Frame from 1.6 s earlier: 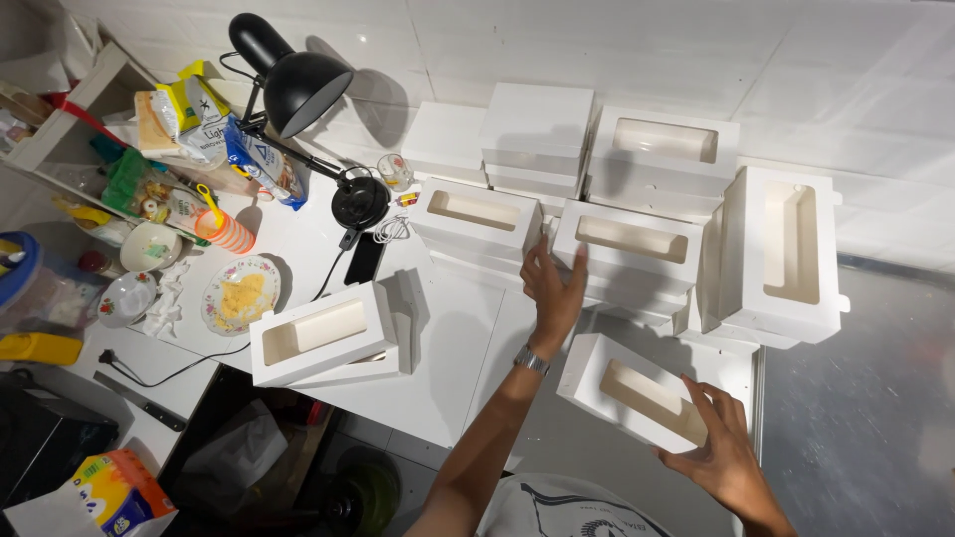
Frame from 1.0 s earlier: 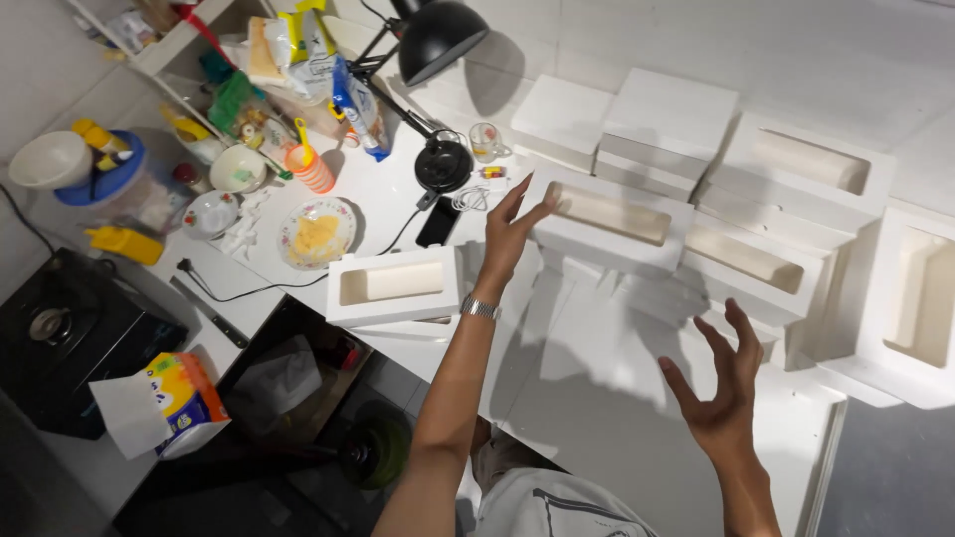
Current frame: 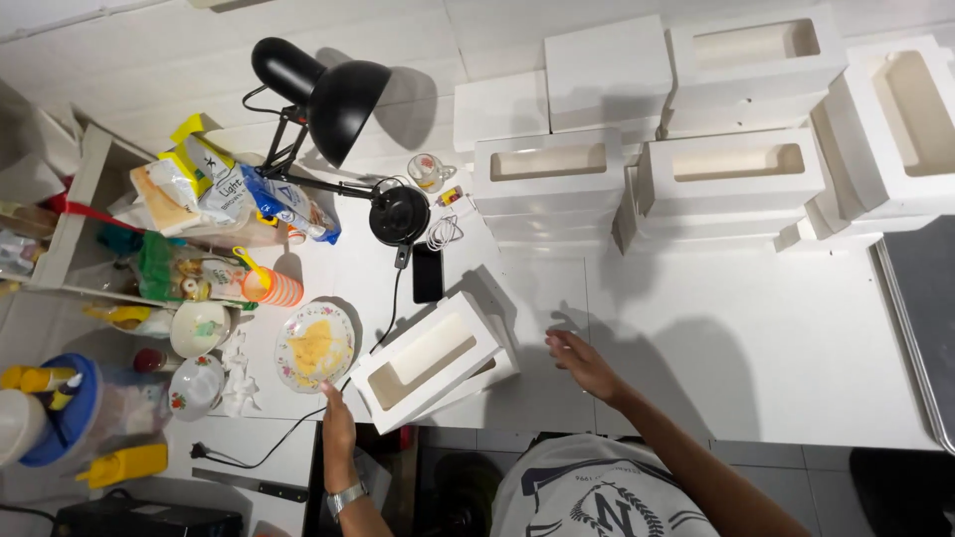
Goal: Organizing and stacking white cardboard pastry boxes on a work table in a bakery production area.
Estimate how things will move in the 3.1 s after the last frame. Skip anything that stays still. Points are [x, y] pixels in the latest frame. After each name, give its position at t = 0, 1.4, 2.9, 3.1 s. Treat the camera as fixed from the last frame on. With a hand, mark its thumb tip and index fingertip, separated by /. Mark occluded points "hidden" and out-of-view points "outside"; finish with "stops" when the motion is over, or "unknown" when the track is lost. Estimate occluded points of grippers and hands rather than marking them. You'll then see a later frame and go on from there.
white windowed pastry box: [425, 361] [735, 272] [712, 276] [707, 271]
white windowed pastry box: [466, 382] [719, 315] hidden hidden
left hand: [327, 362]/[332, 365] [693, 248]/[652, 258] [654, 299]/[694, 306] [651, 305]/[694, 304]
right hand: [557, 337]/[548, 332] [860, 282]/[831, 286] [949, 158]/[902, 162] [950, 190]/[922, 186]

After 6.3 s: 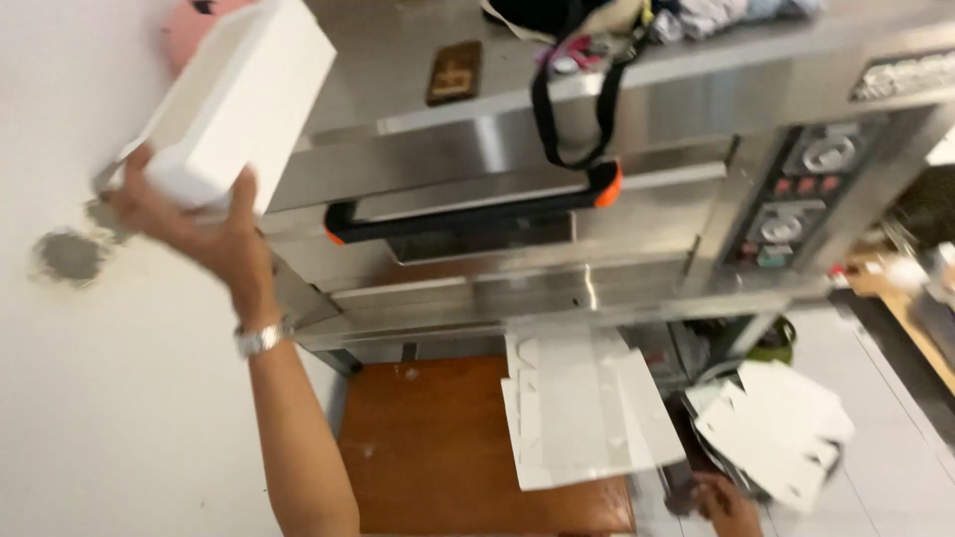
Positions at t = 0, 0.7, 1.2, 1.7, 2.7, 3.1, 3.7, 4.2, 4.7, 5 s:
white windowed pastry box: [239, 104] outside outside outside outside outside stops
left hand: [257, 176]/[165, 147] outside/[853, 514] outside outside outside outside unknown
right hand: [716, 500]/[709, 491] outside outside outside outside outside outside outside outside outside

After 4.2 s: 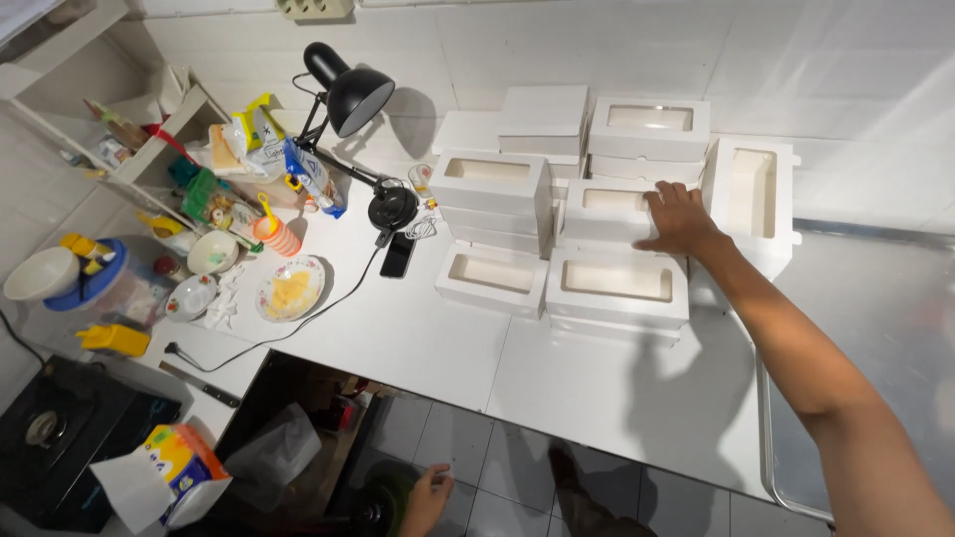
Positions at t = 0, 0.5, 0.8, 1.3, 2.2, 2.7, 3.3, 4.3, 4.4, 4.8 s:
white windowed pastry box: [624, 207] [594, 206] [566, 263] [687, 107] [688, 103] [458, 138] [454, 138] [446, 117] stops
left hand: [452, 469]/[453, 466] [546, 291]/[545, 274] [566, 250]/[561, 222] [558, 132]/[558, 122] [474, 169]/[477, 161] [423, 142]/[410, 132] [403, 148]/[397, 144] [486, 164]/[419, 158] [491, 167]/[424, 162] [445, 212]/[403, 201]
right hand: [636, 243]/[647, 191] [608, 252]/[612, 185] [616, 253]/[626, 251] [734, 127]/[741, 113] [745, 129]/[739, 144] [503, 172]/[530, 172] [529, 180]/[531, 166] [641, 272]/[656, 267] [643, 274]/[659, 269] [580, 267]/[577, 262]

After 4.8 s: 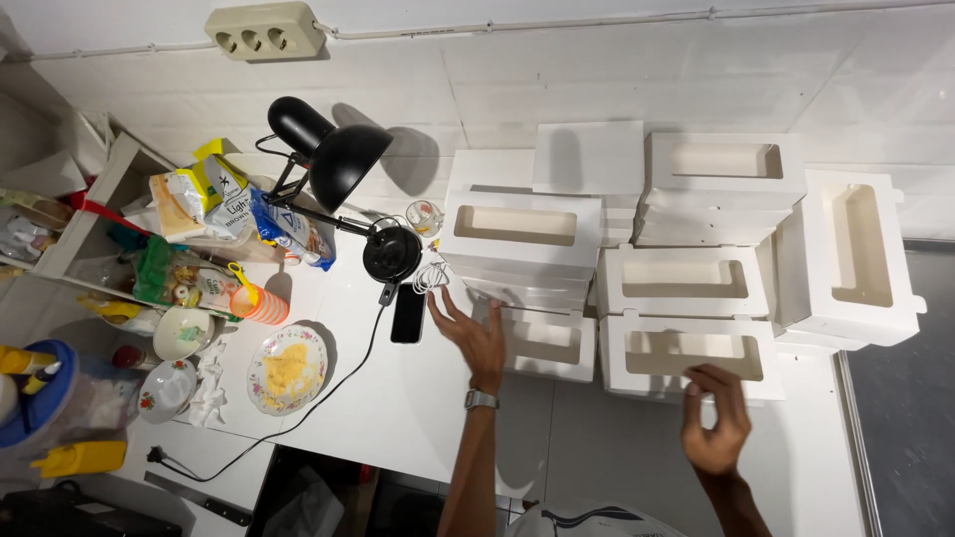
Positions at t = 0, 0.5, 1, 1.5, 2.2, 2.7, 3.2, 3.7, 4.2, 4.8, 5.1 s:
white windowed pastry box: [691, 357] [691, 357] [691, 357] [691, 357] [691, 357] [691, 357] [691, 357] [694, 363] [714, 413] [727, 269] [711, 257]
white windowed pastry box: [540, 342] [497, 425] [694, 334] [725, 313] [663, 272] [701, 276] [699, 275] [699, 275] [699, 275] hidden hidden
left hand: [501, 302]/[442, 289] [460, 401]/[451, 389] [636, 366]/[590, 309] [678, 355]/[609, 297] [512, 294]/[455, 286] [565, 271]/[476, 263] [584, 284]/[494, 272] [609, 370]/[595, 346] [638, 413]/[614, 388] [679, 342]/[603, 294] [667, 337]/[599, 298]
right hand: [700, 383]/[692, 374] [564, 430]/[570, 399] [751, 367]/[792, 314] [773, 367]/[804, 301] [695, 313]/[711, 288] [676, 320]/[699, 288] [610, 298]/[628, 252] [762, 399]/[798, 386] [803, 444]/[804, 432] [795, 325]/[840, 287] [776, 314]/[825, 278]

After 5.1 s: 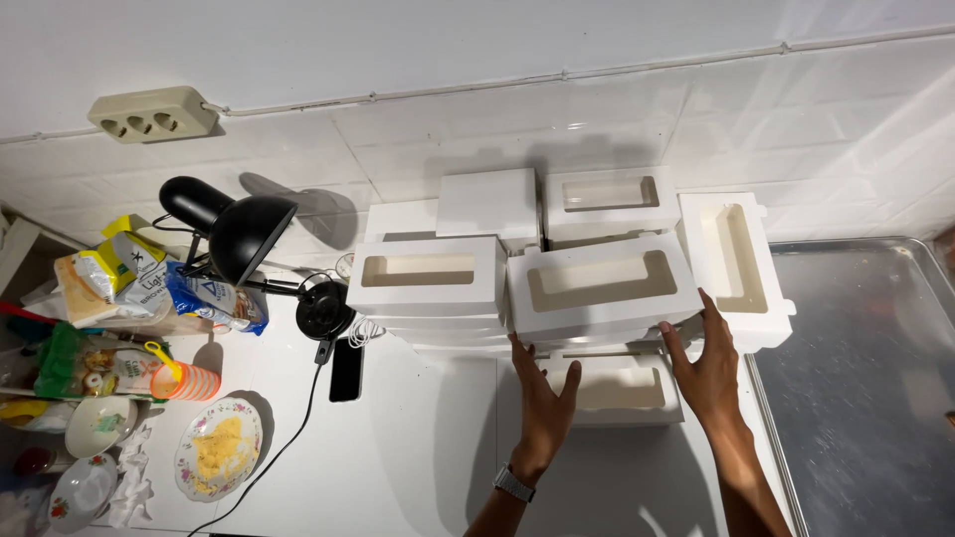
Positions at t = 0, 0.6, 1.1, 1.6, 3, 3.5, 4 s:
left hand: [573, 363]/[512, 333] [547, 360]/[549, 358] [559, 354]/[557, 352] [567, 367]/[540, 347] outside unknown
right hand: [666, 329]/[702, 291] [694, 388]/[686, 400] [652, 355]/[646, 351] [662, 344]/[660, 341] outside outside outside

